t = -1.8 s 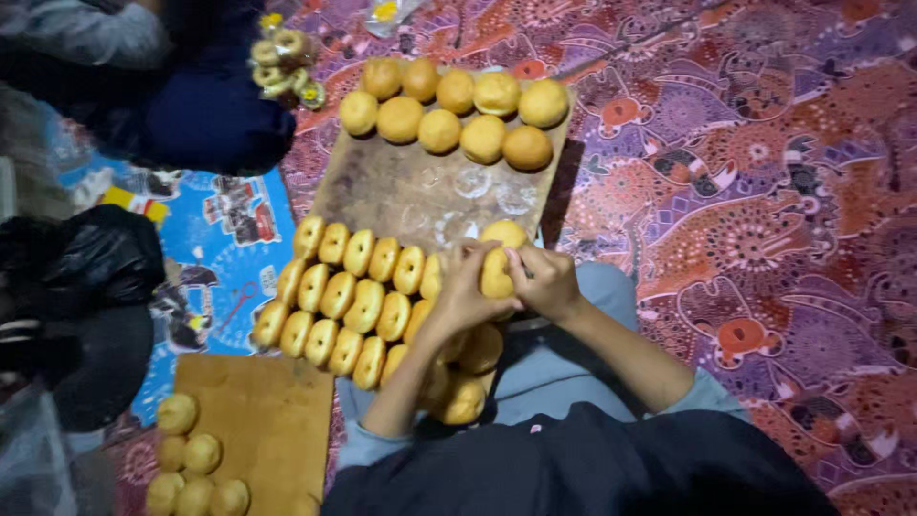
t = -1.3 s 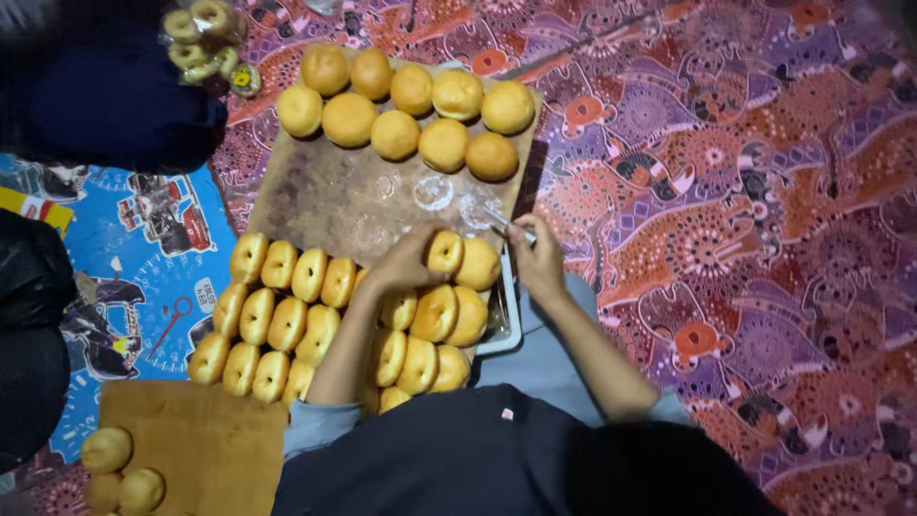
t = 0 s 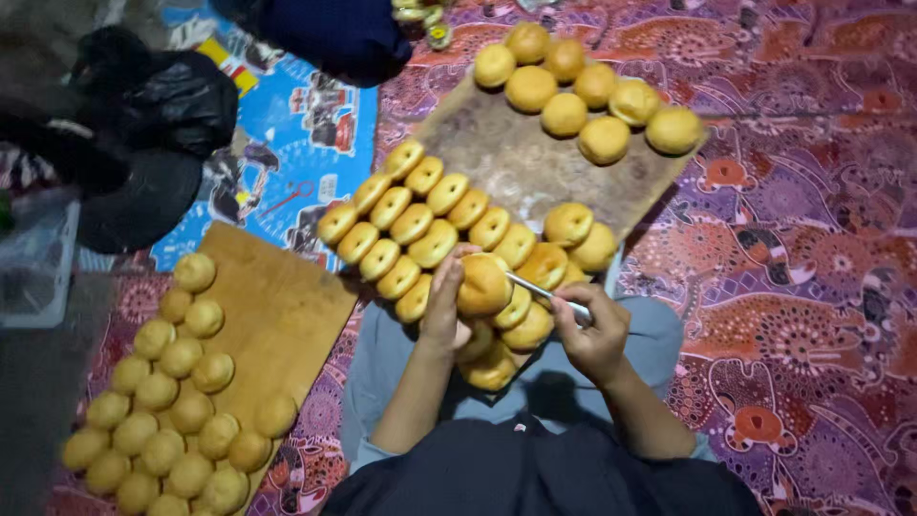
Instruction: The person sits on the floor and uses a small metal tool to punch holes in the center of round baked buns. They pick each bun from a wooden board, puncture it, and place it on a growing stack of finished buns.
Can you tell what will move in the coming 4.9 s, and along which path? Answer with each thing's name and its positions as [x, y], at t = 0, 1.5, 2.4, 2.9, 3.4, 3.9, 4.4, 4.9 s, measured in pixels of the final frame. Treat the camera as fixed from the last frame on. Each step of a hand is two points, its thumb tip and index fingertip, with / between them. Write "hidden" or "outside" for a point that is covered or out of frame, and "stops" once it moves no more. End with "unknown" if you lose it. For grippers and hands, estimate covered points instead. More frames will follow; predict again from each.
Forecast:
small metal punching tool: [545, 294] hidden [725, 272] [732, 320] [549, 268] [492, 333] [528, 296] [562, 260]
round golden bun: [483, 284] [525, 316] [538, 219] [542, 205] stops
round golden bun: [603, 139] [603, 139] [603, 139] [608, 139] [489, 263] [467, 332] [497, 354] [517, 314]
left hand: [459, 263]/[474, 252] [520, 284]/[531, 276] [529, 246]/[554, 203] [614, 139]/[595, 103] [466, 247]/[477, 231] [448, 307]/[458, 290] [493, 315]/[505, 306] [497, 286]/[509, 273]
right hand: [554, 297]/[560, 293] [533, 283]/[543, 299] [757, 253]/[741, 268] [764, 305]/[755, 307] [557, 272]/[559, 264] [491, 311]/[501, 322] [517, 316]/[525, 336] [534, 283]/[550, 306]

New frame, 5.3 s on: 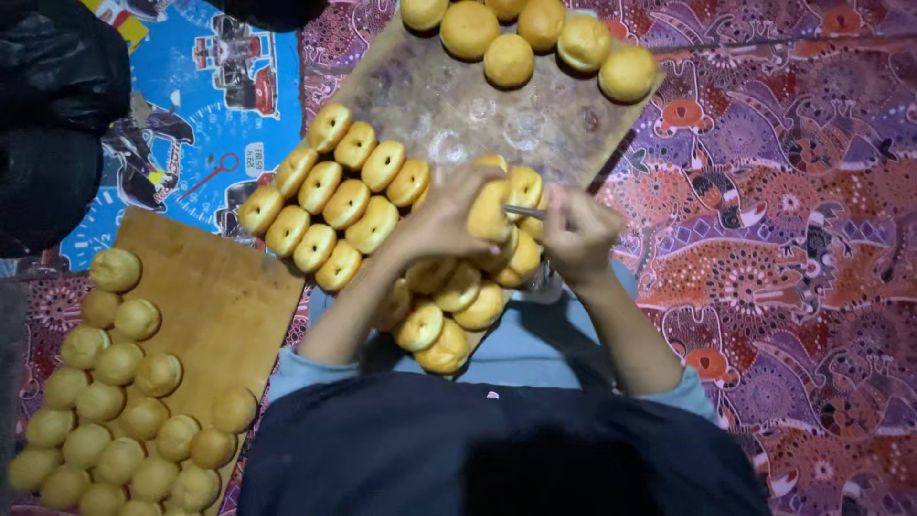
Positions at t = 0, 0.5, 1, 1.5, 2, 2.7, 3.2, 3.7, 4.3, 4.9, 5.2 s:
small metal punching tool: [526, 212] [699, 250] [625, 202] [483, 280] [437, 320] hidden hidden hidden [664, 161] [621, 189] [559, 197]
round golden bun: [490, 212] [468, 148] [460, 139] stops
round golden bun: [509, 60] [509, 60] [533, 57] [416, 283] [402, 314] [422, 301] [423, 298] [436, 267] [436, 116] stops
round golden bun: [470, 30] [470, 30] [470, 30] [470, 30] [470, 30] [470, 30] [470, 30] [470, 30] [470, 30] [480, 9] [465, 134]
left hand: [490, 254]/[499, 178] [475, 155]/[476, 126] [537, 69]/[507, 40] [397, 285]/[397, 242] [390, 282]/[398, 266] [414, 274]/[421, 263] [408, 266]/[416, 253] [426, 239]/[434, 223] [432, 156]/[445, 99] [492, 10]/[450, 1] [451, 129]/[443, 99]
right hand: [555, 191]/[556, 203] [737, 233]/[716, 244] [639, 206]/[646, 197] [496, 281]/[504, 278] [436, 289]/[446, 304] [444, 270]/[450, 276] [433, 257]/[448, 266] [447, 226]/[461, 237] [692, 164]/[688, 168] [639, 199]/[639, 197] [582, 197]/[575, 198]

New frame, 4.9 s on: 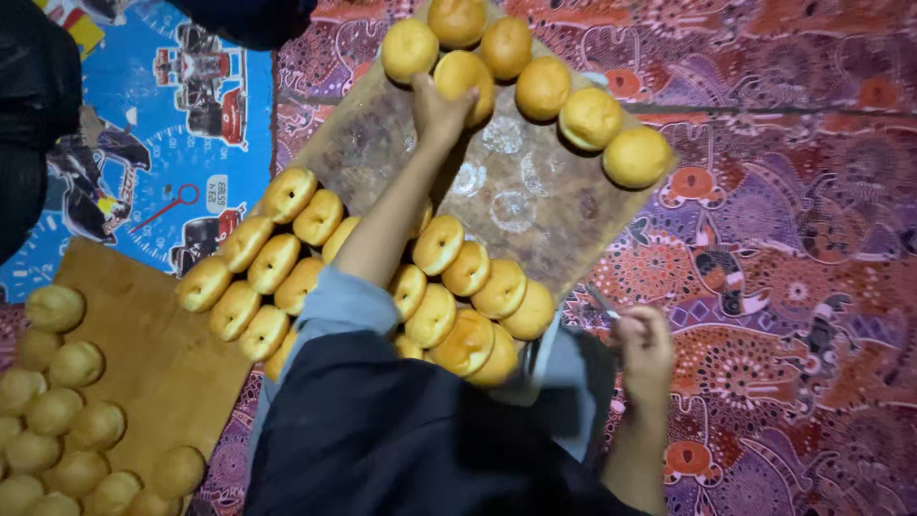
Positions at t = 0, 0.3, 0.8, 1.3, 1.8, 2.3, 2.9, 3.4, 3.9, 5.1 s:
small metal punching tool: [606, 307] [536, 347] [394, 482] [410, 483] hidden hidden hidden hidden [681, 372] [582, 327]
round golden bun: [464, 86] [434, 267] [346, 444] [355, 470] [376, 461] [385, 462] [391, 429] [402, 427] [379, 193] [366, 192]
round golden bun: [410, 50] [410, 50] [410, 50] [410, 50] [410, 50] [410, 50] [410, 50] [410, 50] [410, 50] [405, 98]
left hand: [477, 89]/[432, 74] [418, 268]/[412, 221] [322, 440]/[327, 382] [345, 458]/[346, 407] [360, 428]/[369, 388] [375, 436]/[391, 397] [377, 395]/[390, 366] [434, 449]/[407, 368] [385, 232]/[393, 154] [417, 99]/[388, 68]
right hand: [625, 322]/[625, 317] [560, 353]/[553, 350] [422, 489]/[434, 496] [413, 468]/[427, 478] [420, 458]/[429, 460] [420, 425]/[429, 433] [413, 403]/[419, 413] [407, 394]/[426, 405] [725, 372]/[700, 367] [588, 340]/[593, 324]

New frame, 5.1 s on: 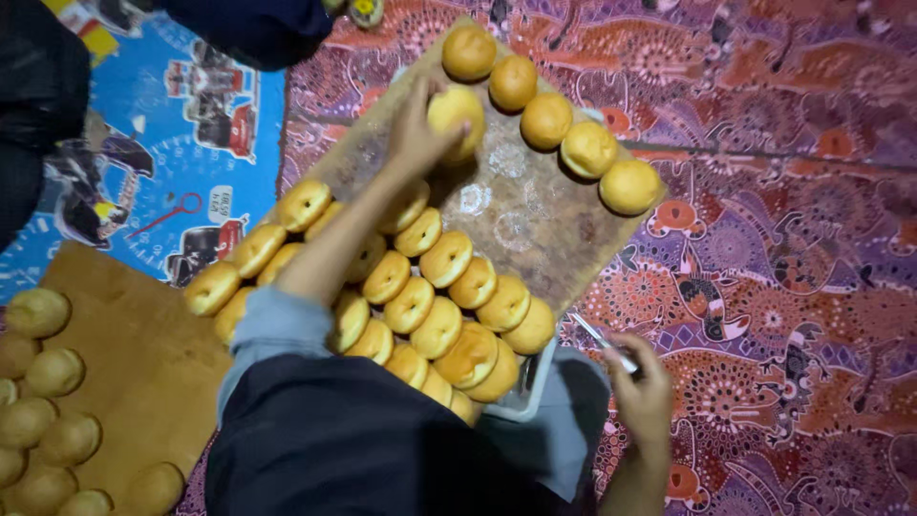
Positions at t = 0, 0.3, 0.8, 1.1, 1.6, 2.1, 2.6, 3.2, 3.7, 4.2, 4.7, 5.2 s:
small metal punching tool: [603, 343] [500, 377] [452, 441] [421, 483] [514, 411] [593, 352] [659, 301] [700, 413] [583, 401] outside [425, 495] hidden
round golden bun: [456, 120] [409, 320] [367, 480] [390, 484] [403, 435] [394, 391] [395, 179] stops
round golden bun: [630, 186] [630, 186] [630, 186] [630, 186] [630, 186] [630, 186] [630, 186] [651, 179] [516, 370] outside outside [380, 504]
left hand: [465, 122]/[442, 93] [386, 310]/[400, 273] [374, 457]/[385, 415] [384, 442]/[402, 410] [399, 388]/[408, 366] [421, 384]/[419, 323] [393, 208]/[413, 144] [652, 174]/[639, 126] [496, 368]/[507, 313] [410, 489]/[409, 443] [380, 451]/[387, 425] [365, 433]/[392, 412]
right hand: [608, 355]/[613, 341] [519, 387]/[522, 379] [407, 459]/[422, 468] [418, 470]/[430, 468] [424, 399]/[442, 409] [429, 332]/[448, 356] [707, 288]/[682, 298] [733, 415]/[723, 415] [596, 405]/[603, 401] [433, 508]/outside [417, 470]/[427, 484] [429, 434]/[438, 443]

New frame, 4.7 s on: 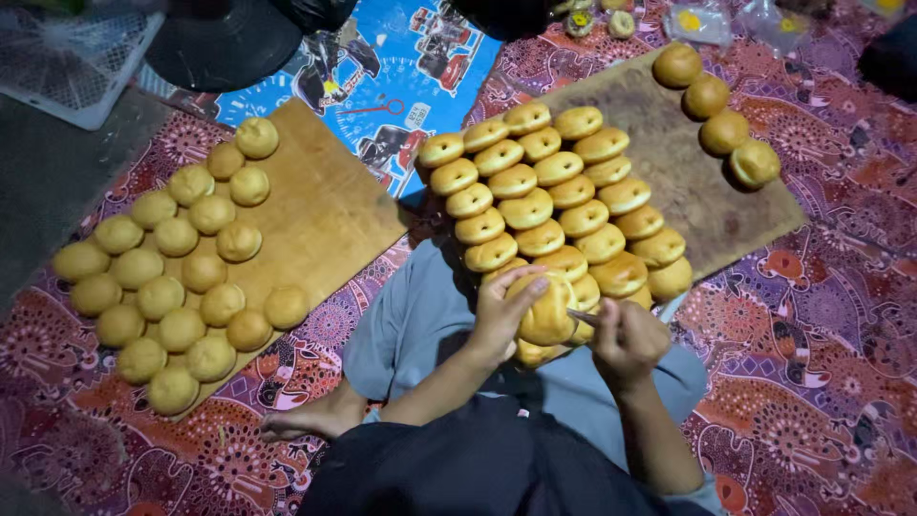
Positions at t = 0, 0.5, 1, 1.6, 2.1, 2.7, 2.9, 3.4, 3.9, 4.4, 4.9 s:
small metal punching tool: [585, 317] hidden hidden hidden [796, 302] [767, 354] [768, 348] [636, 291] [715, 336] [788, 377] [857, 415]
round golden bun: [546, 308] [555, 304] [554, 292] [610, 256] [577, 92] [569, 99] stops
wrinkled golden bun: [754, 163] [754, 163] [754, 163] [754, 163] [754, 163] [779, 159] [771, 207] [616, 265] [586, 290] [642, 297] [746, 264]
left hand: [549, 281]/[551, 271] [532, 271]/[552, 268] [534, 265]/[546, 259] [603, 293]/[617, 227] [553, 113]/[589, 86] [775, 175]/[769, 134] [745, 230]/[770, 188] [601, 247]/[609, 235] [587, 270]/[596, 261] [630, 275]/[636, 268] [698, 288]/[752, 256]
right hand: [588, 293]/[587, 310] [589, 284]/[589, 298] [579, 268]/[584, 284] [636, 233]/[635, 249] [843, 306]/[818, 310] [788, 364]/[782, 364] [785, 356]/[783, 354] [648, 301]/[654, 306] [612, 292]/[615, 304] [672, 284]/[667, 300] [909, 431]/[885, 426]

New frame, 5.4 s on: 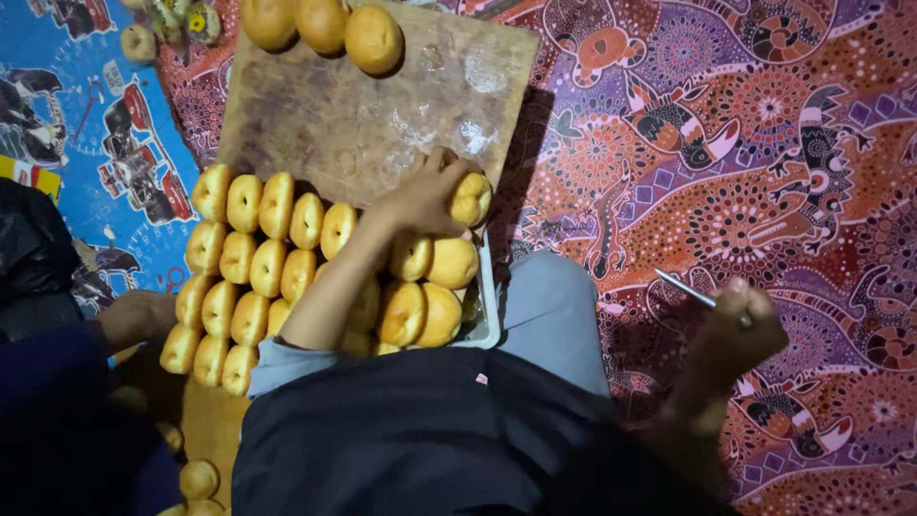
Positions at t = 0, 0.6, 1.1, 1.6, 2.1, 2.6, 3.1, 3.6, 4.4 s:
small metal punching tool: [698, 295] [593, 286] [377, 418] hidden hidden hidden [555, 244] [545, 286] [518, 270]
wrinkled golden bun: [468, 199] [433, 194] stops
round golden bun: [374, 39] [402, 64] [339, 397] [336, 453] [356, 440] [383, 373] [406, 259] [387, 185] [389, 178]
round golden bun: [322, 22] [322, 22] [322, 22] [322, 22] [322, 22] [322, 22] [322, 22] [322, 22] [370, 68]
left hand: [462, 235]/[477, 170] [416, 81]/[376, 54] [318, 396]/[317, 359] [321, 420]/[327, 386] [338, 403]/[347, 377] [365, 334]/[372, 316] [431, 278]/[405, 214] [403, 205]/[393, 145] [385, 93]/[336, 40]
right hand: [744, 289]/[722, 297] [619, 269]/[609, 268] [389, 415]/[399, 418] [326, 451]/[345, 448] [343, 419]/[348, 410] [374, 350]/[393, 357] [575, 218]/[561, 215] [567, 280]/[561, 280] [539, 268]/[537, 271]

